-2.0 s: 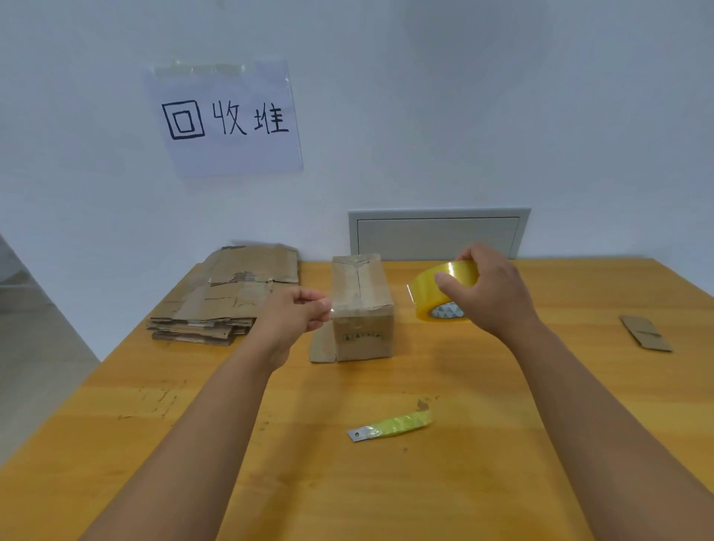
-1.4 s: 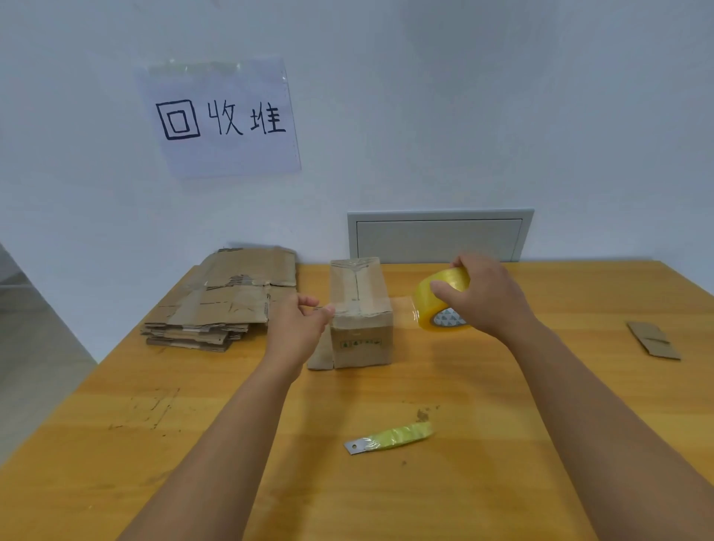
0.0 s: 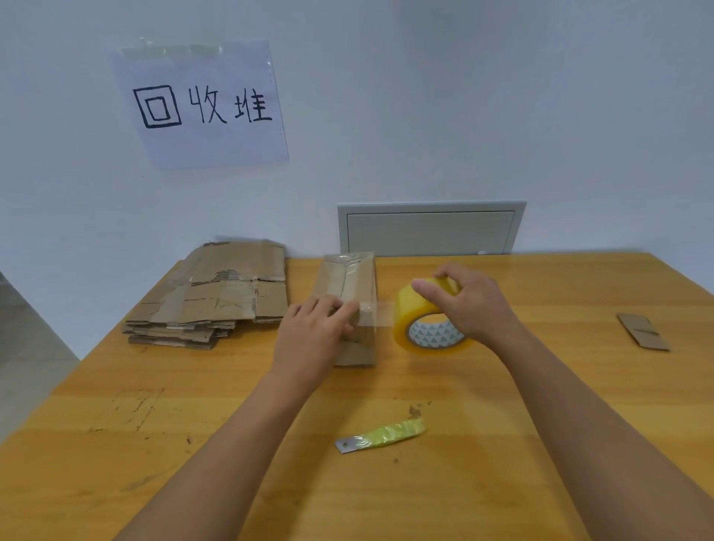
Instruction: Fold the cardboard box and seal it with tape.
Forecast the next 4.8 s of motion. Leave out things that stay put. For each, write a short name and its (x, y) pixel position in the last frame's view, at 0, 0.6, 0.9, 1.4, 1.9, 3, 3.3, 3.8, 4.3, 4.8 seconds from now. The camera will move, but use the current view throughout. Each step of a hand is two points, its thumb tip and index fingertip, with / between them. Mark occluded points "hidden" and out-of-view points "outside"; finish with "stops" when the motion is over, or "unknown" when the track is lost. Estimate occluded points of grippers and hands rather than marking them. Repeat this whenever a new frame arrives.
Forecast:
cardboard box with green print: (346, 306) (347, 306) (347, 305) (341, 303) (336, 300) (327, 299) (329, 299) (329, 298) (317, 294) (319, 293)
yellow packing tape roll: (432, 316) (425, 341) (447, 333) (465, 337) (481, 335) (467, 330) (437, 336) (409, 337) stops
blade with yellow wrapped handle: (380, 436) (380, 436) (380, 436) (380, 436) (380, 436) (418, 324) (444, 289) (423, 294) (421, 297) (413, 284)
left hand: (342, 326)/(349, 311) (363, 333)/(360, 313) (361, 329)/(358, 315) (353, 325)/(361, 301) (344, 321)/(349, 303) (338, 323)/(345, 297) (339, 324)/(346, 296) (338, 324)/(346, 297) (324, 323)/(337, 298) (332, 320)/(338, 296)
right hand: (418, 280)/(430, 280) (428, 343)/(447, 304) (467, 343)/(475, 306) (484, 344)/(499, 317) (493, 347)/(522, 322) (415, 340)/(426, 342) (440, 298)/(447, 300) (418, 302)/(426, 306) (425, 308)/(429, 308) (415, 293)/(420, 294)

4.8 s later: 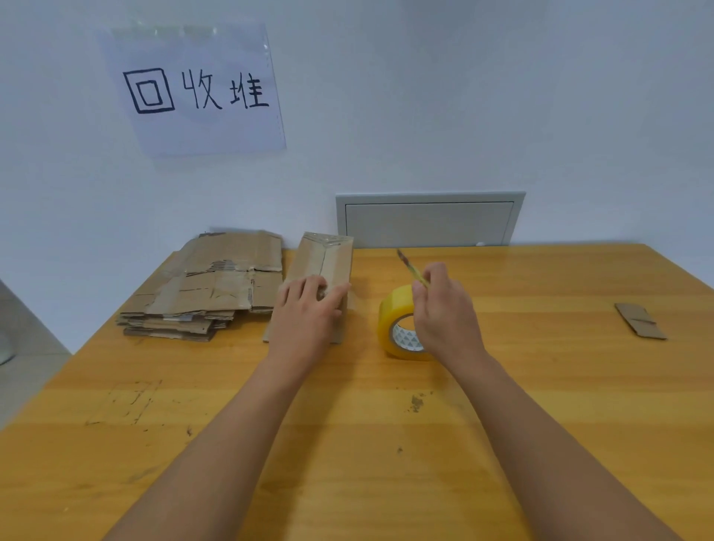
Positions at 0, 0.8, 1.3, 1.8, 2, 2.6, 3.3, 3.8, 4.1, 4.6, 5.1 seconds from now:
cardboard box with green print: (319, 283) (325, 315) (321, 318) (319, 312) (315, 312) (308, 308) (310, 307) stops
yellow packing tape roll: (409, 322) (488, 369) (512, 361) (497, 358) stops
blade with yellow wrapped handle: (416, 273) (515, 303) (534, 298) (535, 266) (510, 261) (476, 281) (451, 291) (379, 333) (378, 356) (371, 347) (362, 350)
left hand: (333, 311)/(339, 286) (330, 349)/(345, 322) (338, 348)/(332, 327) (340, 340)/(333, 313) (339, 340)/(332, 313) (329, 336)/(329, 312) (331, 338)/(331, 312) (333, 336)/(328, 308) (333, 337)/(327, 312) (331, 327)/(328, 312) (326, 327)/(324, 313)
right hand: (418, 282)/(423, 283) (515, 305)/(518, 314) (532, 297)/(537, 315) (535, 273)/(537, 277) (511, 268)/(512, 273) (476, 290)/(480, 294) (448, 296)/(453, 305) (362, 369)/(372, 316) (355, 359)/(361, 341) (355, 346)/(354, 323) (346, 348)/(347, 324)

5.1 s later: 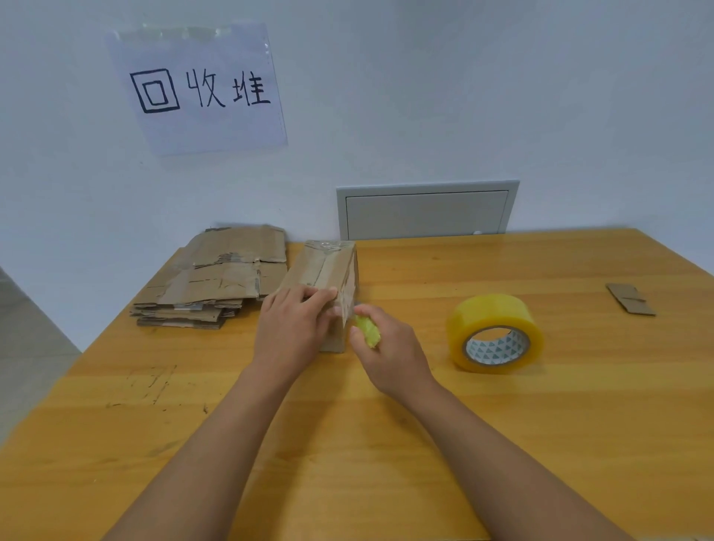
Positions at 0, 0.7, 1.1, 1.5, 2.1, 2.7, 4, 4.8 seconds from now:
cardboard box with green print: (320, 290) (320, 293) (319, 292) (325, 284) (344, 281) (345, 287) stops
blade with yellow wrapped handle: (366, 328) (373, 429) stops
left hand: (331, 309)/(329, 297) (327, 317)/(323, 287) (314, 319)/(287, 275) (311, 314)/(293, 284) (327, 316)/(314, 281) (304, 304)/(315, 290) (317, 307)/(318, 288) (313, 299)/(317, 310)
right hand: (352, 326)/(351, 304) (380, 400)/(395, 385) (329, 337)/(355, 282) (333, 321)/(357, 281) (365, 312)/(373, 278) (394, 289)/(387, 273) (370, 304)/(373, 292) (365, 294)/(369, 314)

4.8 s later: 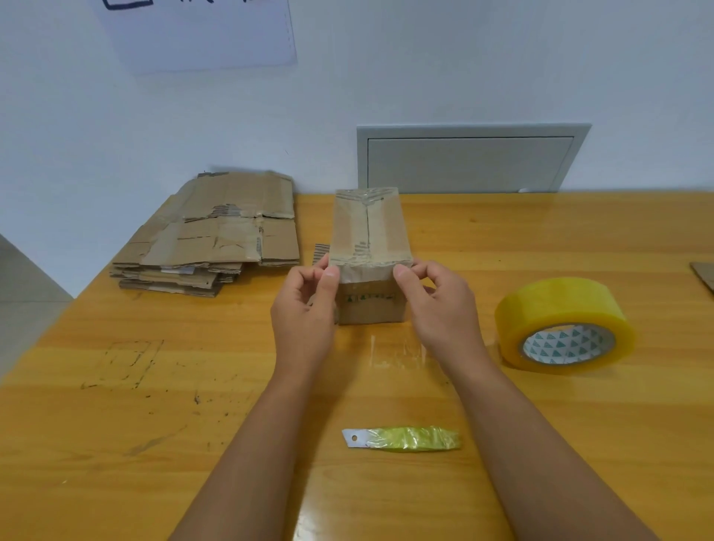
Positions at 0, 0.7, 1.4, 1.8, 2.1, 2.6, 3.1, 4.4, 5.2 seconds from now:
cardboard box with green print: (369, 257) (368, 255) (369, 256) (371, 260) (371, 260) (369, 258) (386, 238) (353, 266) (361, 236)
left hand: (329, 271)/(333, 284) (330, 274)/(327, 243) (344, 273)/(343, 257) (334, 283)/(350, 256) (331, 281)/(348, 254) (348, 281)/(353, 265) (345, 252)/(335, 246) (295, 291)/(292, 275) (297, 288)/(297, 287)
right hand: (397, 267)/(400, 293) (390, 273)/(394, 243) (401, 272)/(396, 250) (421, 272)/(407, 244) (419, 271)/(406, 245) (410, 271)/(401, 250) (371, 299)/(373, 269) (417, 275)/(421, 281) (419, 273)/(418, 279)

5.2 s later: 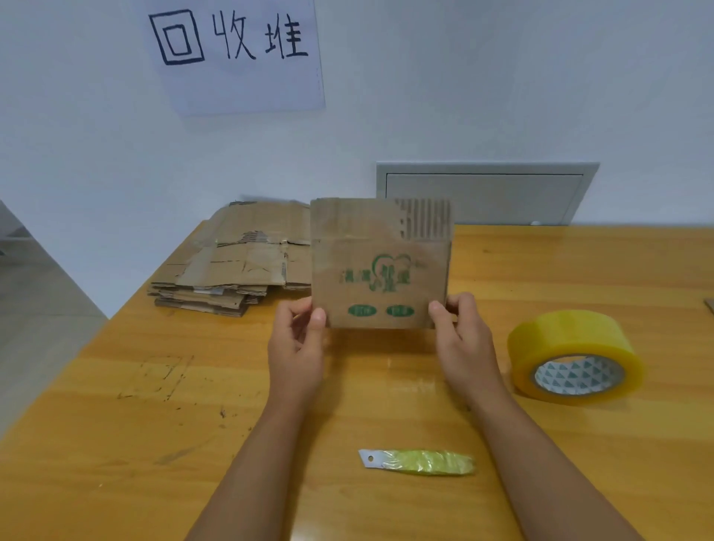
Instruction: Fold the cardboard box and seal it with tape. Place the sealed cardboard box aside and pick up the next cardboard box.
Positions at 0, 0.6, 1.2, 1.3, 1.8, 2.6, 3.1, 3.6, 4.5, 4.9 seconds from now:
cardboard box with green print: (380, 265) (370, 288) (357, 299) (362, 306) (377, 302) (397, 194) (596, 162) (622, 210) (625, 201) (625, 201)
left hand: (320, 312)/(321, 311) (306, 298)/(317, 303) (355, 304)/(300, 285) (346, 301)/(298, 288) (329, 291)/(314, 272) (334, 233)/(324, 211) (569, 155)/(541, 169) (598, 249)/(606, 224) (505, 247)/(495, 222) (342, 286)/(332, 262)
right hand: (435, 302)/(433, 307) (435, 306)/(420, 299) (409, 324)/(418, 305) (404, 318)/(419, 304) (424, 311)/(416, 325) (490, 220)/(470, 216) (707, 161)/(701, 185) (647, 241)/(658, 213) (602, 229)/(618, 197) (417, 248)/(423, 190)

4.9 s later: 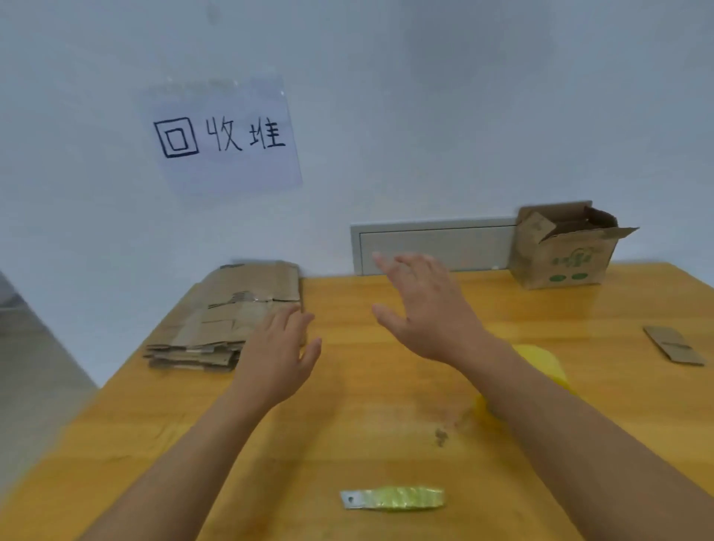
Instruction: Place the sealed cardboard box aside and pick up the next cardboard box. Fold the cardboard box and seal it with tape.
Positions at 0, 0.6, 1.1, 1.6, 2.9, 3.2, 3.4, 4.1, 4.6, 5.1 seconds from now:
cardboard box with white shipping label: (229, 307) (249, 310) (278, 274) (325, 325) (334, 365) (337, 364) (336, 364) (339, 364) (341, 353) (338, 351)
left hand: (318, 338)/(309, 317) (261, 343)/(260, 314) (227, 291)/(235, 274) (230, 335)/(240, 345) (292, 384)/(266, 352) (294, 375)/(262, 337) (292, 372)/(272, 338) (259, 319)/(279, 315) (263, 325)/(285, 304) (273, 331)/(286, 305)
right hand: (374, 303)/(378, 255) (296, 393)/(305, 364) (302, 384)/(309, 361) (374, 317)/(414, 282) (379, 353)/(386, 308) (384, 350)/(392, 305) (384, 352)/(394, 307) (359, 328)/(352, 309) (341, 332)/(337, 292) (351, 340)/(356, 303)

